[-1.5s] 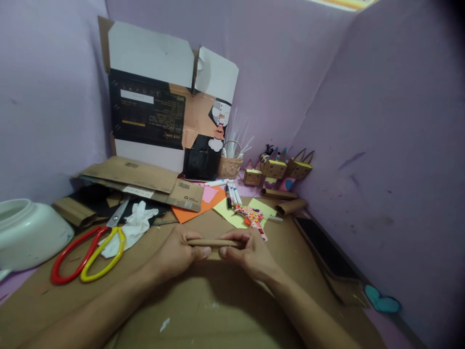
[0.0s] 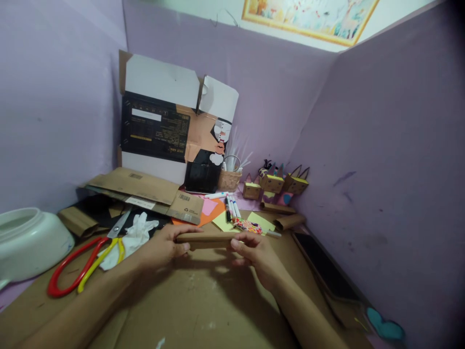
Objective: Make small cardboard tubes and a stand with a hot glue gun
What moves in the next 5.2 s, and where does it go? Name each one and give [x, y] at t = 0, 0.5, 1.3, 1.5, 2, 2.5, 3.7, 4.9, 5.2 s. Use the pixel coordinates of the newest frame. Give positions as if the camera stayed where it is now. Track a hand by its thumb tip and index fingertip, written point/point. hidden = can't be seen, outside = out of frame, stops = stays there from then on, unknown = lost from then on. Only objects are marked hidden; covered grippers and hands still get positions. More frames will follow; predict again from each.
brown cardboard tube: [207, 240] [209, 241] [212, 237] [216, 242] [217, 247] [218, 251] [204, 248] [225, 235] [218, 242]
left hand: [194, 248]/[202, 234] [195, 248]/[202, 221] [205, 237]/[204, 245] [210, 246]/[208, 251] [211, 247]/[211, 247] [216, 260]/[211, 266] [197, 237]/[194, 239] unknown
right hand: [230, 241]/[232, 240] [227, 241]/[222, 242] [228, 246]/[223, 241] [227, 246]/[222, 240] [228, 243]/[222, 243] [221, 255]/[221, 253] [243, 250]/[232, 234] [227, 244]/[219, 235] [227, 252]/[222, 251]

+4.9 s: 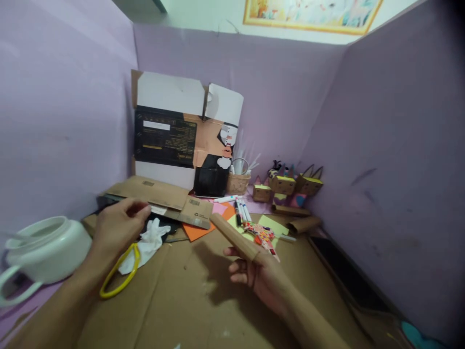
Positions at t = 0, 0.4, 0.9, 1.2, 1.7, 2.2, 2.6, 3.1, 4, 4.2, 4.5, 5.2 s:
brown cardboard tube: [238, 240] [232, 248] [206, 286] [232, 310] [225, 318] [219, 320] [225, 251] [223, 269] [219, 270] [221, 272] [211, 265] [216, 268]
right hand: [241, 250]/[233, 240] [241, 258]/[237, 257] [244, 282]/[231, 262] [232, 346]/[232, 308] [233, 346]/[230, 338] [224, 325]/[234, 328] [247, 240]/[248, 249] [228, 261]/[220, 264] [235, 266]/[236, 257] [235, 265]/[232, 265] [244, 253]/[244, 266] [232, 267]/[229, 249]

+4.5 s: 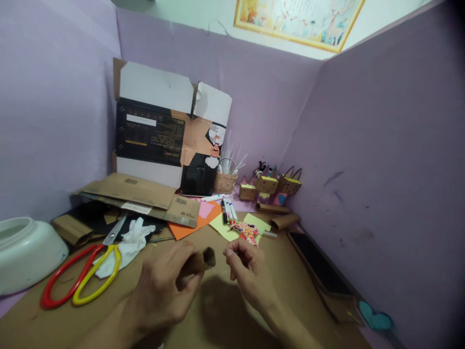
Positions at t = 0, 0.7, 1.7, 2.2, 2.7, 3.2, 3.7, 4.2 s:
brown cardboard tube: [193, 263] [198, 265] [200, 266] [194, 336] outside [206, 320] [203, 321] [205, 328]
left hand: [193, 269]/[199, 262] [194, 250]/[198, 237] [190, 245]/[188, 247] [206, 300]/[199, 307] outside [208, 315]/[194, 323] [202, 322]/[193, 326] [214, 316]/[192, 331]
right hand: [226, 250]/[226, 261] [214, 263]/[212, 246] [196, 298]/[198, 267] [206, 313]/[208, 297] outside [208, 322]/[232, 323] [206, 318]/[233, 317] [206, 331]/[214, 346]

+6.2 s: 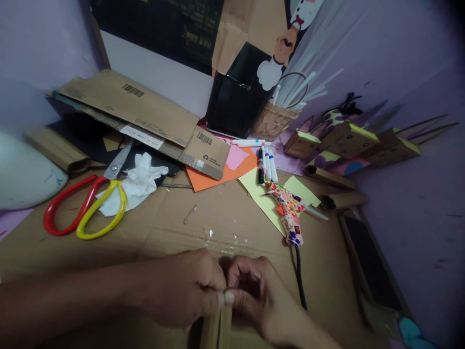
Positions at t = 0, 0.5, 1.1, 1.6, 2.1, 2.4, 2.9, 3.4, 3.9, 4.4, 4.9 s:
brown cardboard tube: [217, 326] [246, 223] [253, 315] [229, 314] [229, 310] [230, 319] [230, 322] [230, 324] stops
left hand: [237, 295]/[199, 317] [227, 228]/[226, 243] [235, 278]/[228, 257] [229, 285]/[222, 294] [220, 286]/[211, 297] [227, 289]/[206, 293] [232, 295]/[206, 297] stops
right hand: [218, 300]/[231, 290] [281, 228]/[273, 212] [267, 306]/[250, 242] [232, 302]/[244, 306] [231, 303]/[251, 310] [232, 304]/[252, 312] [232, 308]/[249, 316] [234, 309]/[254, 318] [235, 309]/[251, 320] stops

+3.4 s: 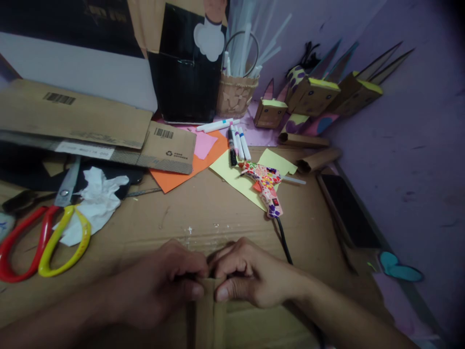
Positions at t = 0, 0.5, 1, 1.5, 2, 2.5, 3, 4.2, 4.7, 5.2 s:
brown cardboard tube: [211, 317] [211, 318] [211, 318] [211, 319] [211, 319] [209, 323] [219, 244] [209, 247] [197, 231] [211, 236]
left hand: [209, 290]/[186, 299] [211, 290]/[184, 296] [210, 292]/[185, 298] [210, 293]/[185, 298] [209, 291]/[186, 296] [208, 282]/[192, 288] [190, 239]/[188, 233] [208, 265]/[213, 255] [194, 240]/[187, 244] [183, 255]/[174, 206]
right hand: [212, 303]/[235, 303] [212, 303]/[233, 306] [212, 305]/[234, 308] [212, 304]/[233, 307] [210, 308]/[233, 308] [209, 301]/[220, 284] [224, 265]/[215, 231] [219, 251]/[206, 245] [225, 252]/[225, 208] [230, 245]/[234, 222]

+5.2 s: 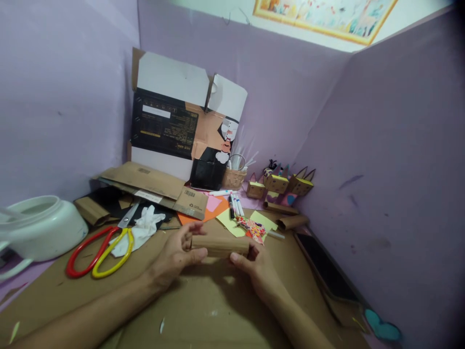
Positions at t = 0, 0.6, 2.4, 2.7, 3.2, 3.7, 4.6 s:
brown cardboard tube: [220, 248] [217, 257] [216, 260] [222, 256] [222, 258] [220, 261] [220, 256]
left hand: [207, 248]/[201, 228] [210, 257]/[204, 265] [206, 242]/[206, 248] [213, 266]/[216, 233] [218, 269]/[220, 247] [214, 267]/[221, 253] [211, 263]/[217, 249]
right hand: [231, 255]/[234, 246] [228, 255]/[230, 258] [222, 273]/[220, 285] [228, 257]/[221, 277] [223, 264]/[224, 279] [222, 265]/[223, 274] [237, 263]/[236, 270]

